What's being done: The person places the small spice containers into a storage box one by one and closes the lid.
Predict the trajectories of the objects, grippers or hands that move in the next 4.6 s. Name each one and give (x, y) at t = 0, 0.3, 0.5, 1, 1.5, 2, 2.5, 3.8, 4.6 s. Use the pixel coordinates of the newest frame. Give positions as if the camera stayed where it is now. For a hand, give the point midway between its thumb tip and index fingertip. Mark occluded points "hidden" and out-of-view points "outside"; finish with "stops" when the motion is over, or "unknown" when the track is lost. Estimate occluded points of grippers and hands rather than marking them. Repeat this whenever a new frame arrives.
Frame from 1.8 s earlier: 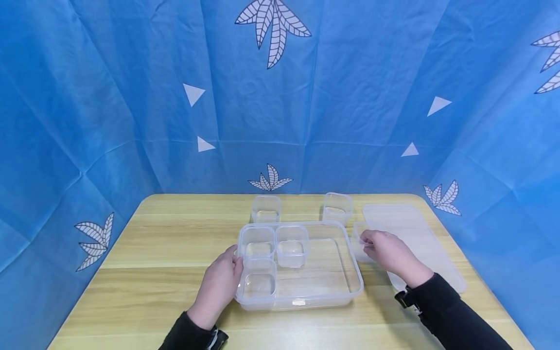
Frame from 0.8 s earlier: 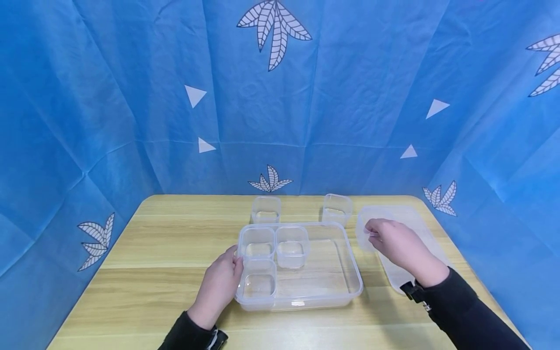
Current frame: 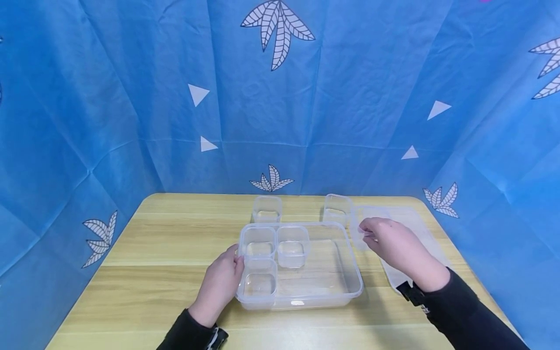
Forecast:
small clear plastic container: (366, 227) (363, 227) (359, 227) (349, 227) (342, 228) (337, 229) (336, 231) (332, 240) (329, 245)
right hand: (357, 238) (353, 238) (349, 238) (336, 237) (331, 238) (326, 239) (324, 241) (320, 249) (318, 253)

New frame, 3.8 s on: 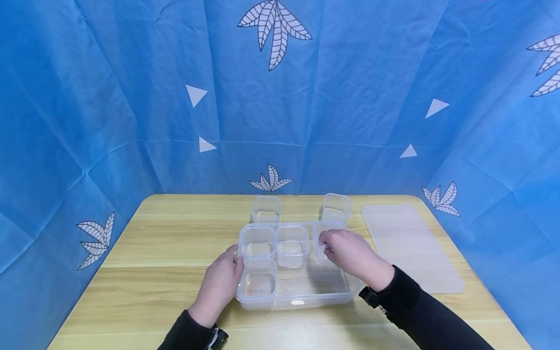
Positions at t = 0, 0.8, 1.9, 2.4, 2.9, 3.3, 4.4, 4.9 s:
right hand: (319, 249) (317, 253) (318, 260) (317, 263) (316, 263) (317, 261) (315, 257) (314, 257)

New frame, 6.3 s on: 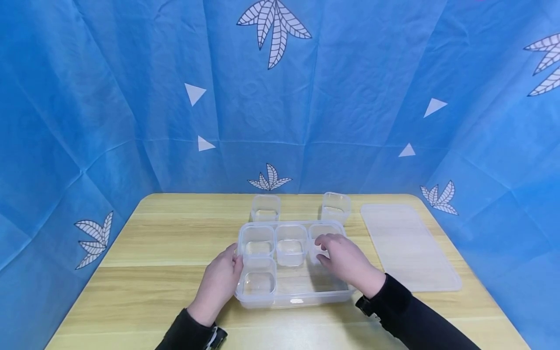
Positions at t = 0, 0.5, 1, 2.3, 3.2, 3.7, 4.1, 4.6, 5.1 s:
right hand: (311, 253) (312, 249) (314, 240) (294, 209) (272, 208) (264, 212) (257, 214) (254, 216) (255, 218)

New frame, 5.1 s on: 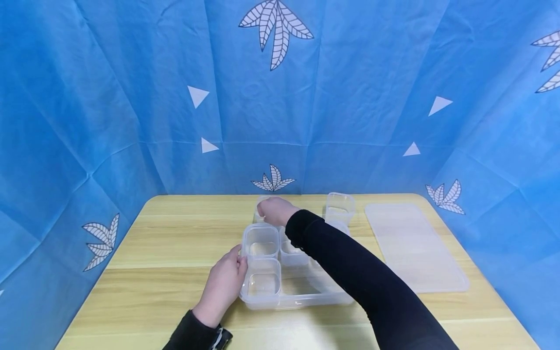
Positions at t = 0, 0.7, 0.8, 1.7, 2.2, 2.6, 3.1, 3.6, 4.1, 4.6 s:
small clear plastic container: (269, 211) (269, 211) (270, 211) (272, 211) (272, 210) (272, 206) (273, 202) (278, 199) (282, 202) (287, 204)
right hand: (258, 219) (260, 218) (260, 218) (263, 214) (262, 211) (261, 207) (262, 202) (267, 202) (271, 204) (277, 209)

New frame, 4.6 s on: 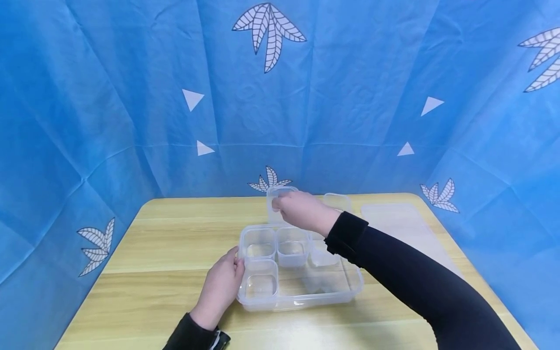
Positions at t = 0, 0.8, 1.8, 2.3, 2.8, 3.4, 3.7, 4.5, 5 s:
small clear plastic container: (283, 205) (290, 213) (299, 230) (301, 244) (302, 254) (301, 262) (299, 267) (298, 275) (297, 276)
right hand: (272, 210) (287, 221) (292, 243) (297, 256) (297, 268) (295, 276) (295, 280) (293, 286) (298, 290)

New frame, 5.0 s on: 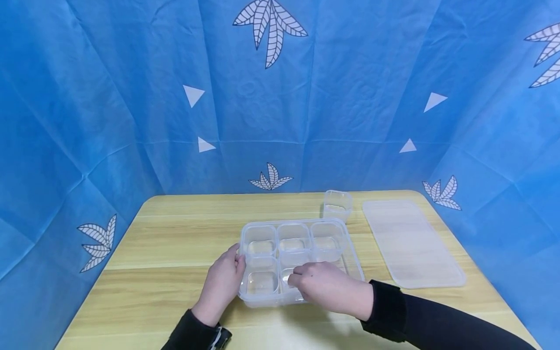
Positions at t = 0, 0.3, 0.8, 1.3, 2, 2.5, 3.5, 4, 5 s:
right hand: (299, 288) (297, 288) (292, 287) (290, 287) (288, 291) (288, 291) (290, 290) (290, 279) (307, 228)

